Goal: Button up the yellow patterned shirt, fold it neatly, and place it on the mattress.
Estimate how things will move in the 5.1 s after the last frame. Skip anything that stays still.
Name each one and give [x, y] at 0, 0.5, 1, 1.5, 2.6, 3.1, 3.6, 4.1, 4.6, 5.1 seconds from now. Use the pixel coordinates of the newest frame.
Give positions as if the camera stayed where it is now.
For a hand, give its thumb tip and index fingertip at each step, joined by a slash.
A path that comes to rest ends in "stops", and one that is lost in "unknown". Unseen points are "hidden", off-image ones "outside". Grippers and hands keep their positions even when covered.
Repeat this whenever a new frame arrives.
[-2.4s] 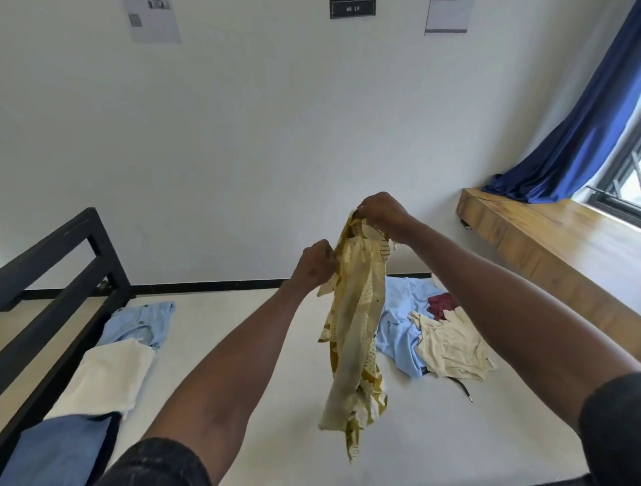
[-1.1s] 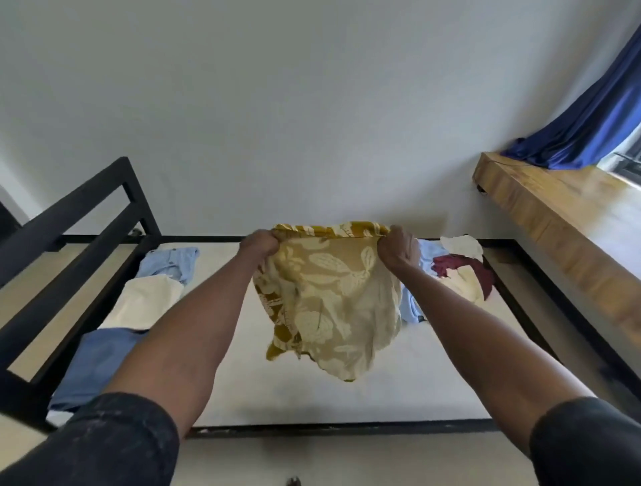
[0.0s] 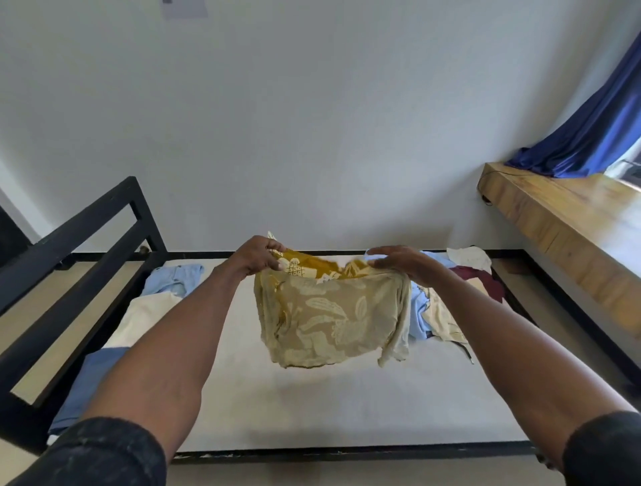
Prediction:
yellow patterned shirt: [333, 311] [334, 307] [331, 315] [329, 345] [315, 364] [305, 328] [306, 335] [304, 335] [299, 335] [295, 336]
left hand: [280, 270]/[283, 253] [283, 252]/[284, 244] [286, 245]/[302, 238] [287, 290]/[293, 294] [283, 294]/[286, 297] [292, 278]/[288, 269] [298, 372]/[288, 370] [277, 404]/[278, 399] [277, 386]/[280, 377] [242, 400]/[245, 391]
right hand: [367, 264]/[365, 257] [389, 255]/[391, 250] [372, 245]/[345, 229] [376, 269]/[372, 271] [322, 291]/[330, 289] [324, 283]/[324, 278] [321, 348]/[322, 341] [307, 383]/[312, 385] [312, 399]/[313, 392] [313, 404]/[313, 398]

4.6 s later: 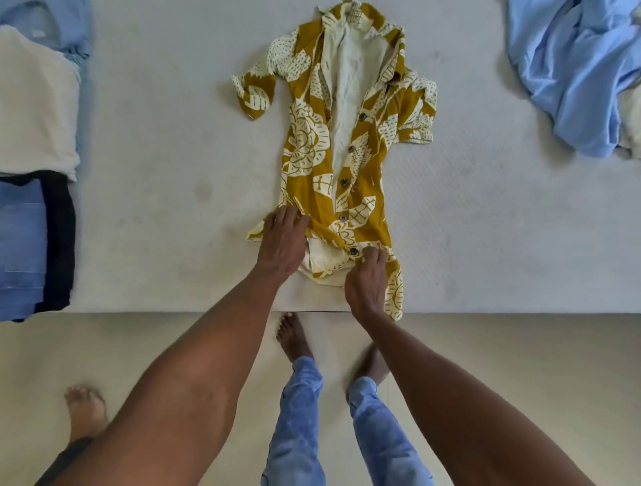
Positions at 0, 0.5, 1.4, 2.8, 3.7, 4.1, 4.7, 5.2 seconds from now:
left hand: [297, 241]/[301, 225] [238, 268]/[241, 254] [274, 259]/[276, 250] [313, 265]/[322, 259] [319, 270]/[306, 260] [324, 270]/[306, 257] [328, 294]/[323, 286] [309, 267]/[307, 263]
right hand: [363, 268]/[363, 254] [365, 278]/[365, 266] [345, 264]/[340, 266] [396, 270]/[401, 265] [347, 276]/[352, 268] [342, 281]/[348, 278] [349, 276]/[344, 270] [346, 276]/[341, 279]

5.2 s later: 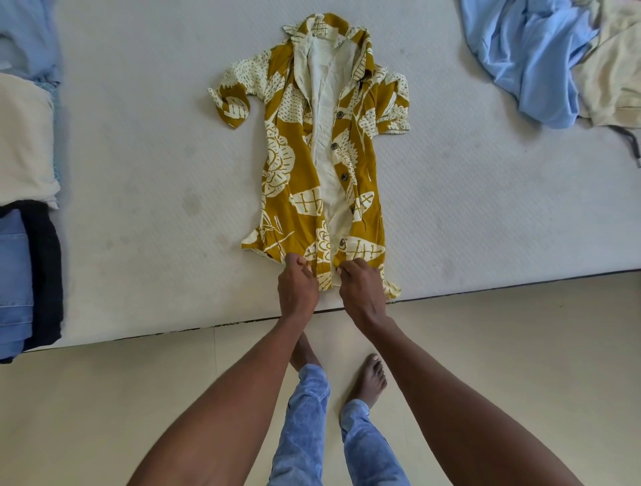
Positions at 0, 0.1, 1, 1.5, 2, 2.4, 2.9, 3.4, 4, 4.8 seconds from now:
yellow patterned shirt: [324, 150] [323, 152] [322, 157] [324, 161] [319, 165] stops
left hand: [307, 265]/[305, 262] [326, 263]/[317, 264] [313, 284]/[317, 287] [282, 287]/[282, 288] [311, 270]/[310, 263] [305, 261]/[307, 253] [305, 264]/[307, 261] [301, 262]/[307, 264] [304, 263]/[306, 265] [297, 266]/[298, 266]
right hand: [346, 269]/[341, 273] [349, 270]/[343, 273] [344, 267]/[342, 266] [348, 263]/[342, 263] [350, 273]/[341, 268] [328, 273]/[319, 267] [315, 267]/[313, 261] [317, 265]/[313, 262] [314, 265]/[311, 266] [346, 306]/[342, 290]

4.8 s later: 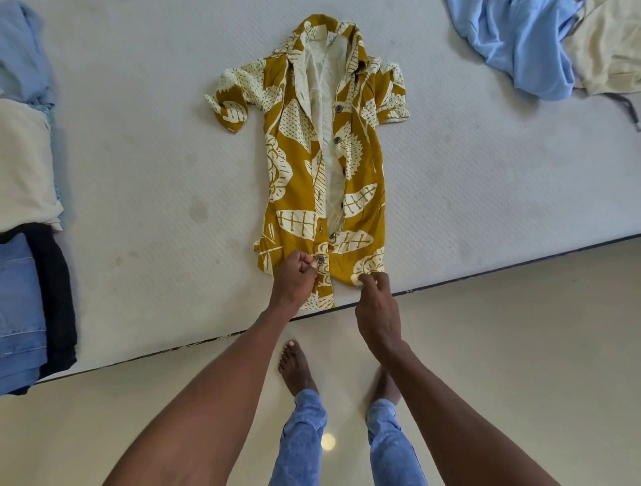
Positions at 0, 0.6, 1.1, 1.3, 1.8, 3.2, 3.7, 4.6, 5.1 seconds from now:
left hand: [312, 261]/[313, 262] [320, 282]/[321, 281] [319, 269]/[319, 272] [310, 232]/[317, 229] [318, 227]/[323, 227] [327, 232]/[328, 230] [329, 226]/[320, 226] [322, 229]/[322, 228] [321, 226]/[322, 229]
right hand: [367, 296]/[361, 280] [360, 317]/[359, 283] [362, 269]/[358, 270] [341, 241]/[333, 237] [347, 223]/[342, 220] [339, 231]/[334, 228] [349, 232]/[343, 231] [331, 226]/[328, 227] [334, 222]/[329, 226]

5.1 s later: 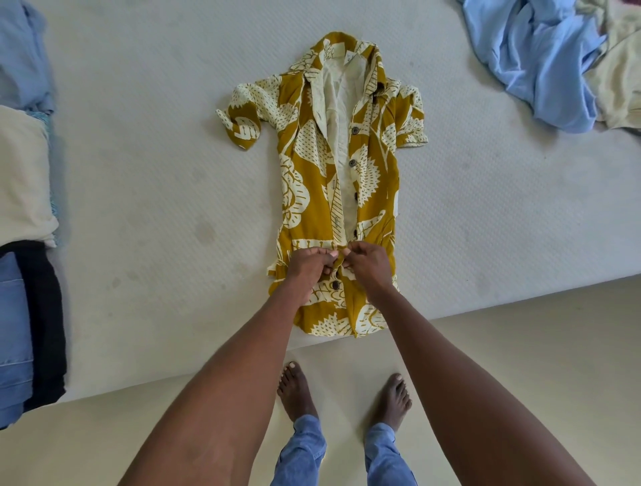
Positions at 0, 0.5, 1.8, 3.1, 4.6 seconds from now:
left hand: [335, 254]/[336, 257] [328, 234]/[327, 234] [334, 223]/[338, 223] [331, 221]/[332, 221] [334, 186]/[329, 183]
right hand: [349, 250]/[344, 253] [362, 231]/[358, 229] [351, 218]/[346, 223] [350, 225]/[342, 221] [359, 189]/[351, 187]

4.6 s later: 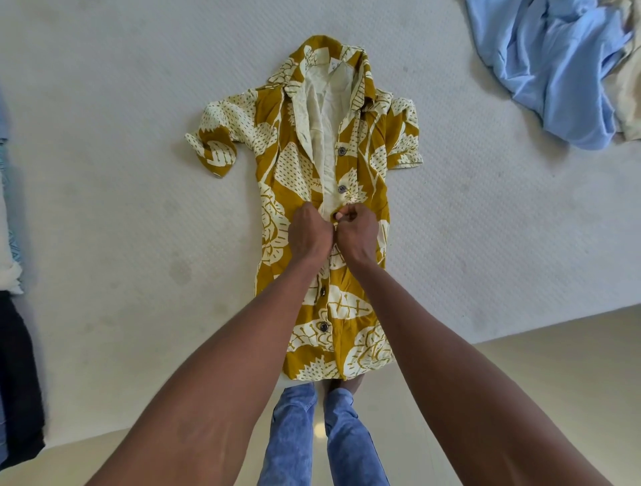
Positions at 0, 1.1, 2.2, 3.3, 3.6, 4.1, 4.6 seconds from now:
left hand: [318, 216]/[314, 211] [323, 216]/[319, 216] [309, 174]/[314, 179] [317, 178]/[316, 180] stops
right hand: [345, 220]/[337, 217] [325, 203]/[325, 219] [344, 182]/[336, 186] [322, 180]/[321, 177] [324, 176]/[322, 172] [318, 174]/[322, 177] [328, 180]/[327, 176]

